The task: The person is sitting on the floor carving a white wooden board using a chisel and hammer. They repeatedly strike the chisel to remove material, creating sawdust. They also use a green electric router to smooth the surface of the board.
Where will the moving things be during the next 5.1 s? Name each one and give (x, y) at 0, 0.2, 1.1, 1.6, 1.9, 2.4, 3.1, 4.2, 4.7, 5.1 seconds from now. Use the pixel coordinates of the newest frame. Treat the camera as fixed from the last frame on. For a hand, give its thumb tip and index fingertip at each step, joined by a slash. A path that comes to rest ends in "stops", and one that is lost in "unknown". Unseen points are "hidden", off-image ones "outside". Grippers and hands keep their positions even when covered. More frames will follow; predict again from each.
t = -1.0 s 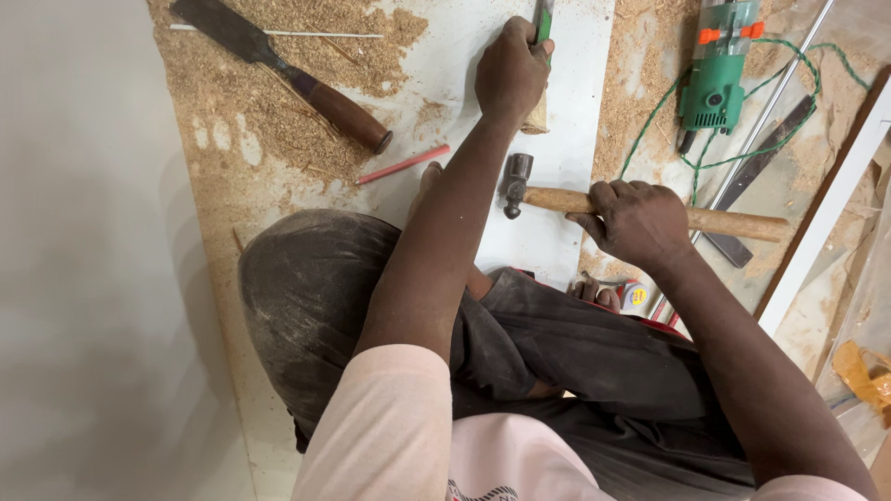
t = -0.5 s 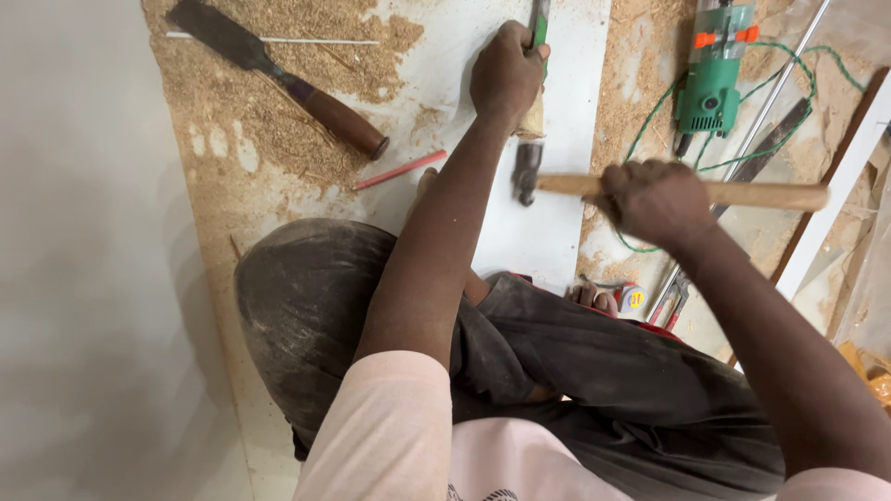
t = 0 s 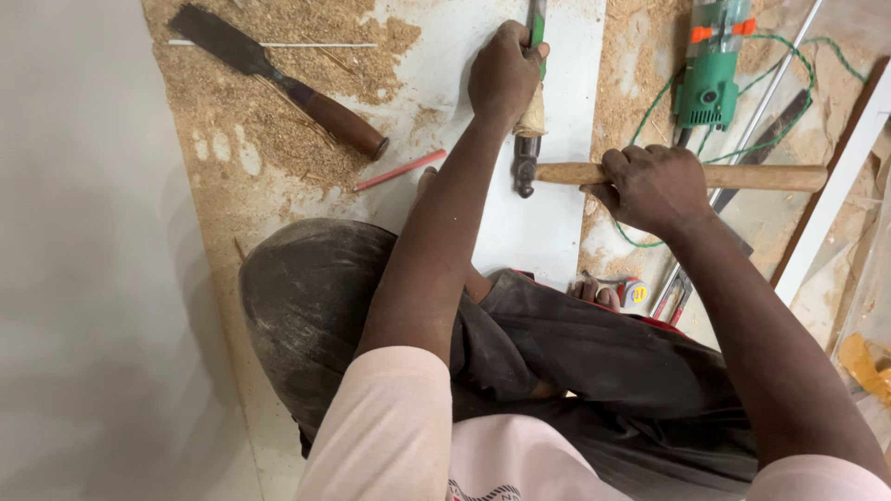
ball-peen hammer with wooden handle: (645, 175) (629, 205) (620, 212) (610, 217) (615, 223) (631, 226) stops
chisel with green-taped wooden handle: (536, 39) (543, 47) (529, 51) (527, 71) (525, 80) (537, 81) stops
left hand: (545, 52)/(530, 55) (544, 63)/(528, 60) (537, 63)/(512, 36) (548, 79)/(531, 75) (534, 62)/(518, 84) (538, 60)/(537, 56) stops
right hand: (586, 189)/(621, 179) (574, 213)/(602, 202) (564, 217)/(595, 209) (557, 221)/(588, 215) (560, 226)/(585, 215) (585, 226)/(602, 213) stops

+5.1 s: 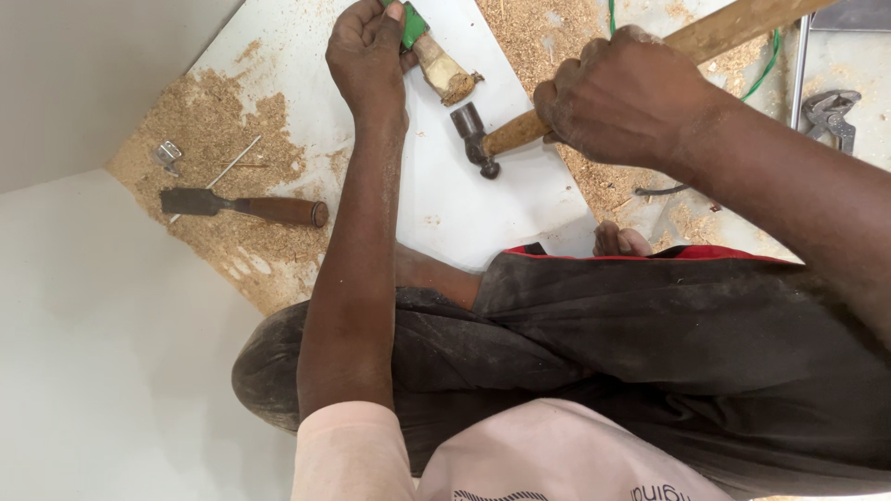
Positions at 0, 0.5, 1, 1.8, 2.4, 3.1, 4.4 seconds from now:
ball-peen hammer with wooden handle: (626, 72) (585, 36) (601, 67) (620, 52) (628, 56) (606, 72) (628, 60)
right hand: (569, 117)/(585, 92) (563, 73)/(565, 56) (584, 108)/(582, 85) (576, 95)/(583, 70) (579, 105)/(580, 76) (574, 114)/(562, 93) (554, 137)/(565, 92)

